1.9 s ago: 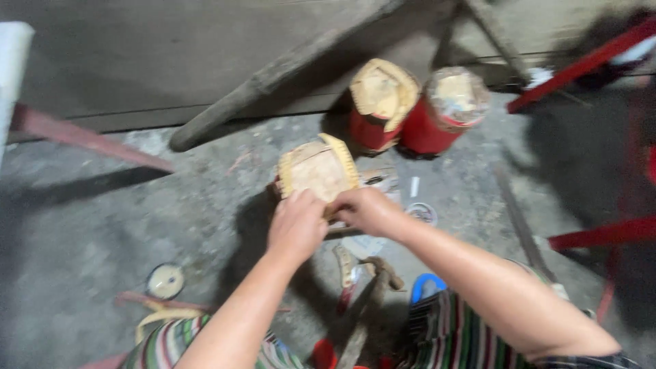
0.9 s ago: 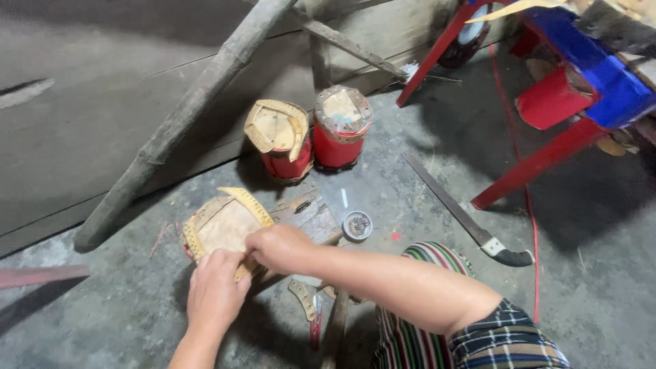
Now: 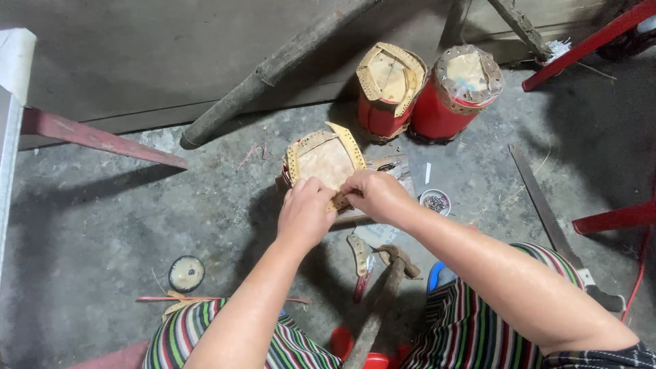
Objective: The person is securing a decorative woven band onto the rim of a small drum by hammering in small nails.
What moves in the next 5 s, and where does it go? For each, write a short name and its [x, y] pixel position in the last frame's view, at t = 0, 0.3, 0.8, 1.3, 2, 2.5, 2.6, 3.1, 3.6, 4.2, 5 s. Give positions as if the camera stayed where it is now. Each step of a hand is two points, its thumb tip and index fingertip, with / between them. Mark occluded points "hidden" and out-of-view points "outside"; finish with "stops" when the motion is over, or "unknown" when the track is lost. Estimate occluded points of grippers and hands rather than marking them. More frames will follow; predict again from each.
left hand: [333, 213]/[333, 198] [332, 213]/[334, 200] [330, 213]/[333, 199] [332, 215]/[333, 200] [331, 215]/[331, 200] [333, 215]/[333, 198] [333, 215]/[333, 198] [329, 214]/[330, 201] [338, 218]/[331, 202] [346, 207]/[336, 208] [346, 204]/[337, 207]

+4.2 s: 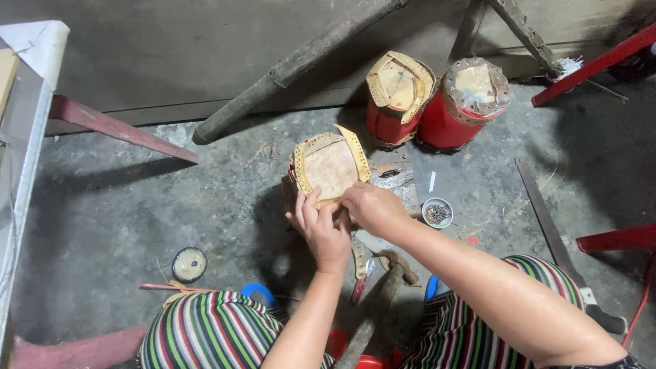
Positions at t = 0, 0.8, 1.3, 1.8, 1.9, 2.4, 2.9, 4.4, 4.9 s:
claw hammer with wooden handle: [381, 301] [381, 301] [381, 301] [381, 301] [381, 301] [377, 304] [389, 300] [366, 293] [400, 302]
left hand: [348, 209]/[338, 209] [347, 205]/[339, 208] [344, 205]/[337, 209] [343, 206]/[339, 208] [342, 207]/[338, 208] [342, 207]/[338, 210] [338, 208]/[339, 212] [341, 194]/[342, 202] unknown
right hand: [345, 204]/[347, 207] [341, 201]/[346, 203] [341, 202]/[343, 204] [342, 199]/[347, 198] [342, 198]/[348, 197] [378, 286]/[396, 291] [384, 280]/[383, 280] [356, 313]/[358, 310] unknown

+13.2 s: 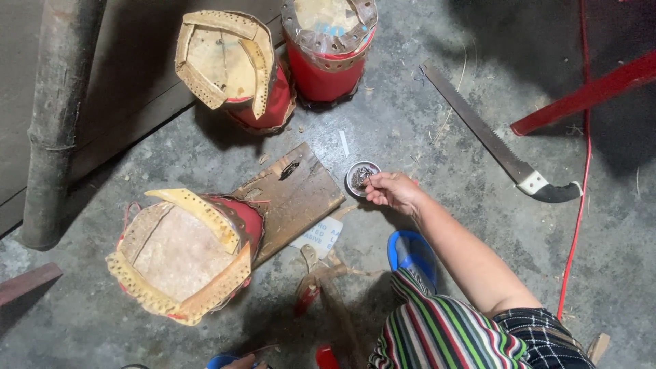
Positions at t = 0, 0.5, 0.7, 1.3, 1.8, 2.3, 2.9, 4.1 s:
right hand: [373, 182]/[365, 181] [376, 183]/[367, 170] [375, 182]/[366, 172] [380, 198]/[389, 198] [372, 178]/[359, 174] [205, 340]/[215, 328] [231, 279]/[232, 268] [233, 269]/[230, 269]

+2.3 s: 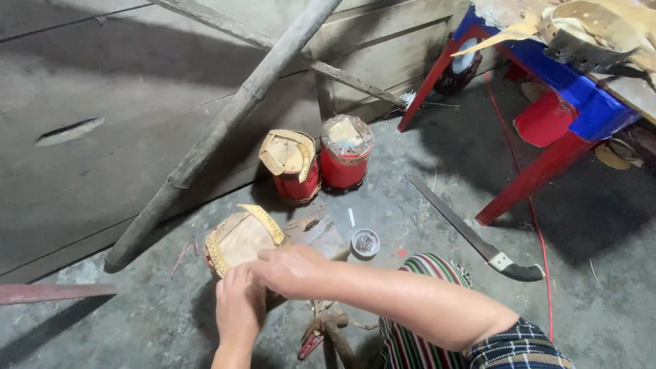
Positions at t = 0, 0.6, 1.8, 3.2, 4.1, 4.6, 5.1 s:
left hand: [261, 285]/[257, 273] [258, 283]/[256, 276] [263, 287]/[258, 264] [263, 282]/[258, 275] [262, 285]/[260, 286] stops
right hand: [263, 280]/[268, 278] [277, 260]/[278, 255] [274, 266]/[271, 267] [272, 268]/[273, 269] [268, 265]/[272, 265] [269, 270]/[270, 271] [269, 273]/[270, 270]

